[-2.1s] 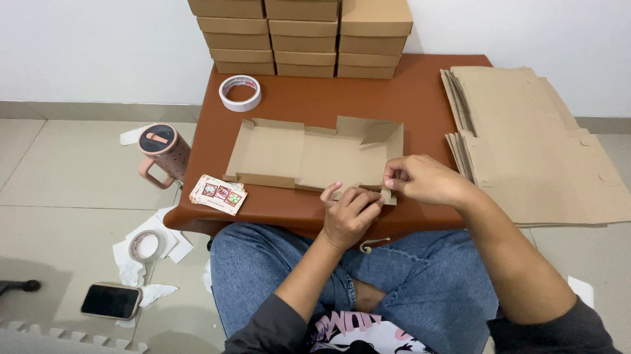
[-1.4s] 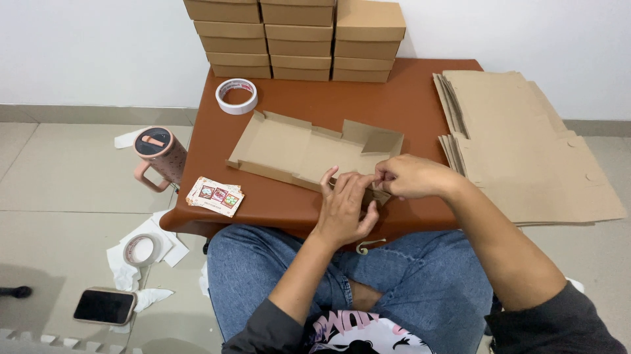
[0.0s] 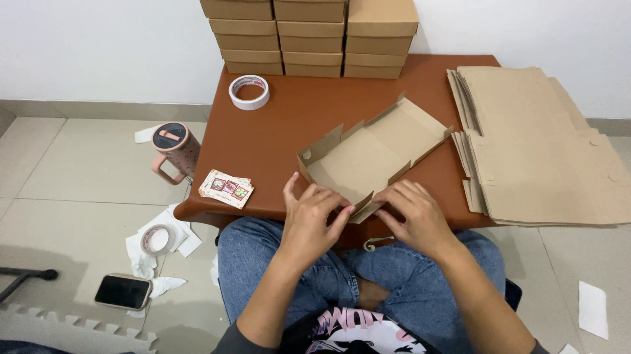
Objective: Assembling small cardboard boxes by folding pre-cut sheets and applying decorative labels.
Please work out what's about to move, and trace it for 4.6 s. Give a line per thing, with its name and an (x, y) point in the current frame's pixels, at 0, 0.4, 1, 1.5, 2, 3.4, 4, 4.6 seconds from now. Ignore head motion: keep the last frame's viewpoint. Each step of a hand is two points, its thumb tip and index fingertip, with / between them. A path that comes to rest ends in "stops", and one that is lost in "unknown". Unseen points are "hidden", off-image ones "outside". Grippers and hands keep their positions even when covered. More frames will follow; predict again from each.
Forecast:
brown cardboard box: (373, 157) (374, 156) (374, 156) (374, 154) (372, 149) (356, 150) (354, 147) (349, 151)
left hand: (350, 208)/(346, 209) (351, 201)/(348, 201) (350, 199)/(347, 201) (354, 204)/(352, 203) (347, 213)/(344, 207) (344, 186)/(350, 190) (349, 184)/(348, 190) (352, 190)/(351, 196)
right hand: (380, 209)/(376, 202) (367, 210)/(371, 218) (365, 208)/(369, 221) (361, 201)/(366, 211) (358, 198)/(351, 192) (396, 172)/(397, 169) (367, 174)/(364, 172) (368, 182)/(368, 182)

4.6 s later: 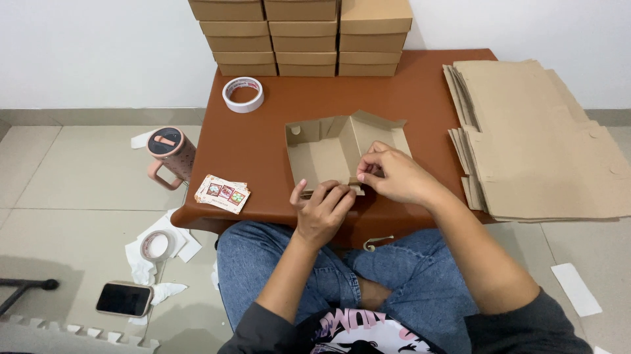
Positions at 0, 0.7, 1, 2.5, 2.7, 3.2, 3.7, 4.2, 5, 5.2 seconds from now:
brown cardboard box: (345, 150) (344, 150) (341, 149) (338, 145) (356, 159) (366, 154) (387, 146) (393, 145) (392, 142) (390, 140)
left hand: (349, 191)/(349, 196) (352, 188)/(350, 197) (350, 187)/(348, 198) (349, 182)/(346, 178) (313, 181)/(327, 176) (338, 190)/(343, 193) (377, 179)/(378, 164) (393, 171)/(390, 168) (395, 174)/(394, 173) (394, 185)/(393, 169)
right hand: (365, 181)/(366, 181) (363, 175)/(366, 183) (359, 177)/(361, 179) (367, 181)/(361, 175) (401, 157)/(390, 159) (384, 198)/(382, 197) (404, 190)/(399, 171) (409, 185)/(411, 198) (405, 178)/(407, 191) (411, 182)/(413, 182)

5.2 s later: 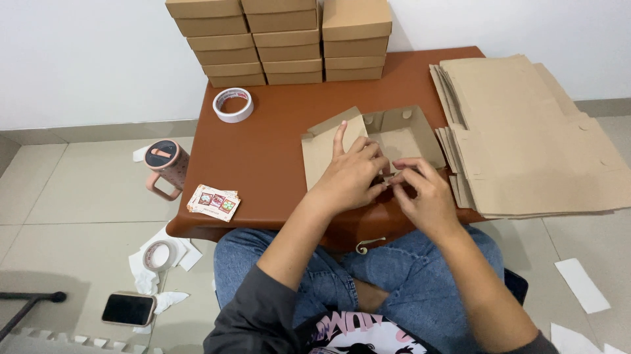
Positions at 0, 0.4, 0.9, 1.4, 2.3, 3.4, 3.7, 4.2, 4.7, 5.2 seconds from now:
brown cardboard box: (375, 144) (373, 141) (369, 143) (371, 154) (357, 163) (357, 170) (359, 168) (360, 161) (358, 154) (361, 155)
left hand: (381, 188)/(380, 171) (379, 186)/(379, 170) (382, 178)/(380, 172) (359, 195)/(353, 171) (313, 220)/(311, 218) (306, 202)/(305, 203) (310, 198)/(310, 201) (316, 222)/(318, 196) (315, 207)/(315, 184) (323, 208)/(321, 188)
right hand: (397, 183)/(399, 184) (396, 172)/(385, 167) (391, 173)/(382, 176) (395, 182)/(394, 185) (333, 212)/(330, 204) (318, 208)/(319, 215) (315, 209)/(319, 216) (324, 199)/(320, 207) (325, 194)/(318, 187) (321, 200)/(326, 197)

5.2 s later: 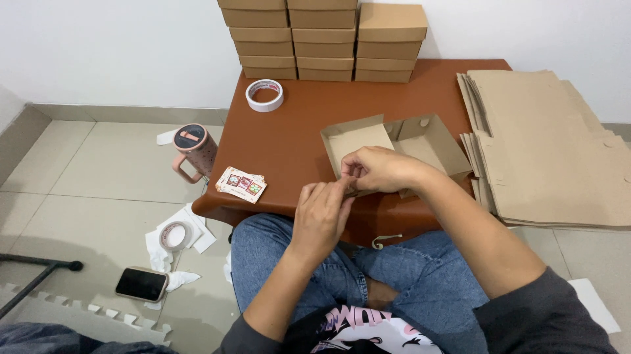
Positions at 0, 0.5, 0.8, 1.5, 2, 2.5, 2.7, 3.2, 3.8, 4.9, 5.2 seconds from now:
brown cardboard box: (394, 148) (398, 150) (399, 148) (389, 165) (388, 153) (392, 158) (391, 157) (390, 156) (388, 153) (377, 158) (381, 157)
left hand: (353, 195)/(354, 175) (356, 197)/(356, 175) (359, 198)/(356, 180) (342, 199)/(348, 201) (409, 202)/(409, 200) (418, 207)/(418, 212) (417, 208)/(413, 215) (421, 205)/(415, 215) (421, 208)/(420, 202) (390, 209)/(394, 195) (344, 191)/(347, 190)
right hand: (349, 189)/(354, 187) (375, 193)/(370, 197) (370, 197)/(369, 196) (448, 201)/(441, 204) (431, 206)/(431, 204) (435, 209)/(433, 207) (432, 208)/(432, 209) (435, 205)/(431, 208) (440, 199)/(436, 204) (423, 172)/(419, 154) (409, 208)/(405, 201)

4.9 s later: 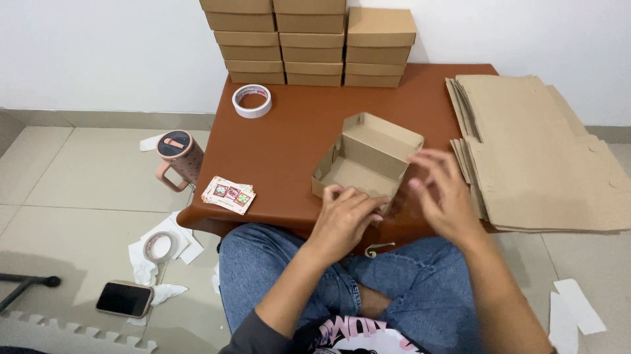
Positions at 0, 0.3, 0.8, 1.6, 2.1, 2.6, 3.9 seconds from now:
stack of decorative labels: (229, 195) (229, 195) (229, 195) (237, 198) (251, 195) (262, 192) (262, 192)
single decorative label: hidden hidden hidden hidden hidden (293, 181) (367, 176)
left hand: (380, 217)/(385, 203) (334, 200)/(337, 198) (319, 212)/(319, 184) (231, 211)/(213, 174) (243, 209)/(223, 180) (267, 185)/(268, 182) (323, 125)/(320, 132)
right hand: (413, 180)/(409, 162) (399, 216)/(396, 209) (385, 227)/(403, 191) (247, 218)/(252, 189) (256, 213)/(259, 180) (313, 192)/(322, 166) (434, 130)/(428, 137)

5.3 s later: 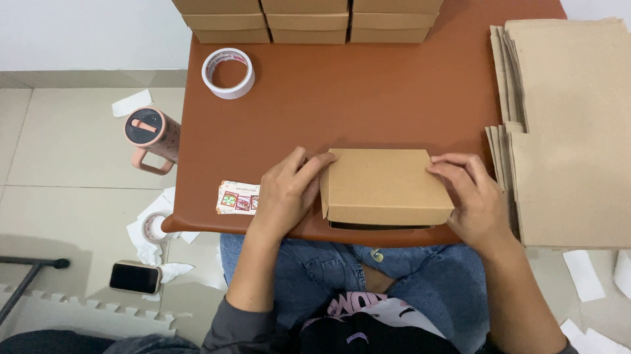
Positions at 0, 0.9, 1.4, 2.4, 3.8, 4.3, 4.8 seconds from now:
brown cardboard box: (385, 187) (379, 191) (377, 194) (376, 193) outside outside outside
left hand: (318, 172)/(331, 155) (327, 233)/(331, 210) (322, 226)/(331, 215) (337, 229)/(329, 212) outside outside outside
right hand: (441, 184)/(433, 166) (433, 234)/(426, 210) (429, 233)/(424, 213) (422, 233)/(426, 213) outside outside outside

